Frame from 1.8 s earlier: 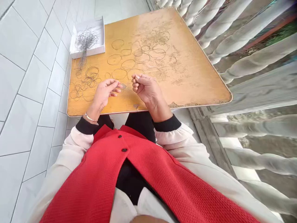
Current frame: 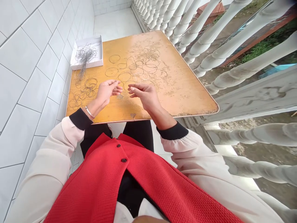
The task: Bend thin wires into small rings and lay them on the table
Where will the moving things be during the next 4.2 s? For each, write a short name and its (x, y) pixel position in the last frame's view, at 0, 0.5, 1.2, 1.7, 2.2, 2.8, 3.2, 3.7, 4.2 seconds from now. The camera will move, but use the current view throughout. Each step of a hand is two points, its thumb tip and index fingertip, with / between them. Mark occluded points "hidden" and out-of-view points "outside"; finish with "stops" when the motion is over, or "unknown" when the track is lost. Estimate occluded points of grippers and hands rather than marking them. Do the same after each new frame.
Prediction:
thin dark wire ring: (124, 86) (117, 68) hidden hidden hidden hidden hidden hidden hidden
thin dark wire: hidden hidden hidden (94, 92) (104, 80) (109, 75) (111, 76) (107, 76) (105, 85)
left hand: (120, 79)/(120, 83) (114, 62)/(111, 66) (95, 62)/(96, 65) (79, 91)/(80, 91) (96, 81)/(95, 77) (100, 75)/(102, 76) (102, 77)/(104, 78) (100, 70)/(103, 71) (101, 83)/(104, 85)
right hand: (128, 88)/(127, 87) (121, 65)/(123, 68) (121, 67)/(121, 73) (102, 93)/(101, 95) (110, 81)/(109, 82) (118, 76)/(117, 78) (118, 76)/(120, 76) (112, 82)/(113, 80) (107, 87)/(107, 86)

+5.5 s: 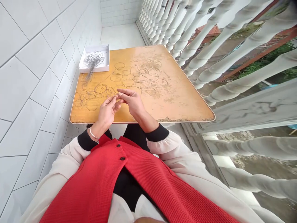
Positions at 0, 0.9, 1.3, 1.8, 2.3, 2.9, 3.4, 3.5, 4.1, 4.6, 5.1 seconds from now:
thin dark wire: (117, 97) (127, 101) (127, 93) (117, 96) (123, 93) (124, 90) (120, 93) (120, 93) (124, 93) (121, 93) (123, 96)
left hand: (115, 97)/(116, 96) (120, 98)/(119, 102) (118, 91)/(117, 94) (116, 93)/(115, 95) (117, 92)/(116, 94) (119, 89)/(119, 92) (116, 84)/(119, 92) (113, 84)/(119, 92) (128, 104)/(127, 98) (116, 91)/(119, 98) (116, 91)/(119, 98)
right hand: (117, 91)/(116, 91) (129, 99)/(128, 103) (152, 82)/(150, 86) (144, 90)/(146, 79) (138, 88)/(137, 92) (131, 85)/(129, 89) (130, 86)/(124, 90) (128, 87)/(123, 92) (126, 88)/(124, 93) (121, 93)/(119, 95) (126, 89)/(122, 91)

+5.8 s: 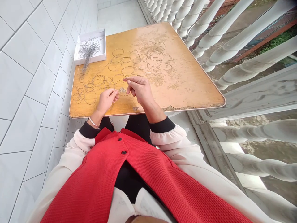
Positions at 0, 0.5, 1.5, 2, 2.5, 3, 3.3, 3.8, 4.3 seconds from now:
left hand: (117, 91)/(118, 95) (119, 82)/(119, 87) (120, 85)/(120, 86) (115, 85)/(118, 83) (117, 86)/(120, 85) (115, 85)/(119, 85) (118, 85)/(120, 85) (118, 88)/(119, 86) (116, 87)/(119, 89)
right hand: (125, 79)/(122, 82) (123, 83)/(120, 85) (121, 83)/(118, 86) (124, 80)/(119, 87) (122, 86)/(118, 82) (123, 87)/(118, 86) (123, 86)/(119, 88) (127, 84)/(123, 87) (123, 88)/(120, 88)

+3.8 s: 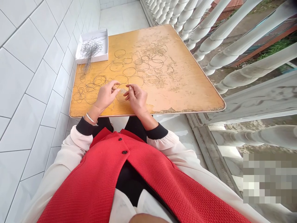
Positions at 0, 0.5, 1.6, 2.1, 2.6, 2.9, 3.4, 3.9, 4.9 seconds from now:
left hand: (119, 89)/(121, 86) (117, 88)/(121, 89) (118, 82)/(119, 84) (121, 87)/(123, 92) (120, 89)/(120, 96) (119, 90)/(117, 97) (117, 90)/(116, 97) unknown

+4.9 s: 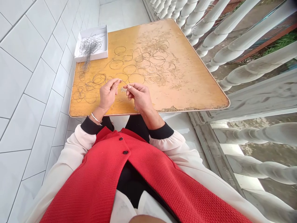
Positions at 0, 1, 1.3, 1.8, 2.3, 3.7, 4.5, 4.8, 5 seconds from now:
thin dark wire: (122, 83) (122, 82) (125, 85) (120, 83) (125, 86) (124, 88) (125, 90) (124, 88) (123, 89)
left hand: (119, 78)/(121, 81) (118, 76)/(122, 81) (124, 80)/(122, 86) (118, 77)/(122, 85) (122, 83)/(123, 90) (122, 90)/(123, 94) (121, 92)/(122, 92) (119, 87)/(121, 90) (116, 85)/(118, 87)
right hand: (125, 83)/(123, 88) (125, 89)/(121, 89) (125, 89)/(121, 86) (125, 86)/(121, 84) (126, 87)/(123, 90) (124, 88)/(123, 92) (131, 83)/(126, 88) (132, 82)/(126, 86) (129, 84)/(125, 87)

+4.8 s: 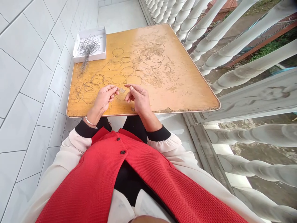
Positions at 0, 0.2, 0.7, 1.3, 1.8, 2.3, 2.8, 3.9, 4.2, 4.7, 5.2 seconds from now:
left hand: (117, 88)/(119, 91) (114, 86)/(116, 88) (115, 86)/(117, 88) (121, 87)/(120, 91) (120, 93)/(121, 93) (117, 92)/(121, 94) (120, 90)/(120, 91) (122, 85)/(121, 93) (119, 90)/(120, 93) (115, 87)/(116, 89) (114, 85)/(114, 86)
right hand: (129, 83)/(124, 87) (127, 86)/(122, 89) (129, 87)/(125, 88) (126, 89)/(125, 88) (123, 87)/(121, 90) (124, 89)/(123, 92) (125, 88)/(122, 91) (127, 89)/(122, 90) (124, 89)/(122, 87) (128, 88)/(124, 90) (128, 87)/(124, 85)

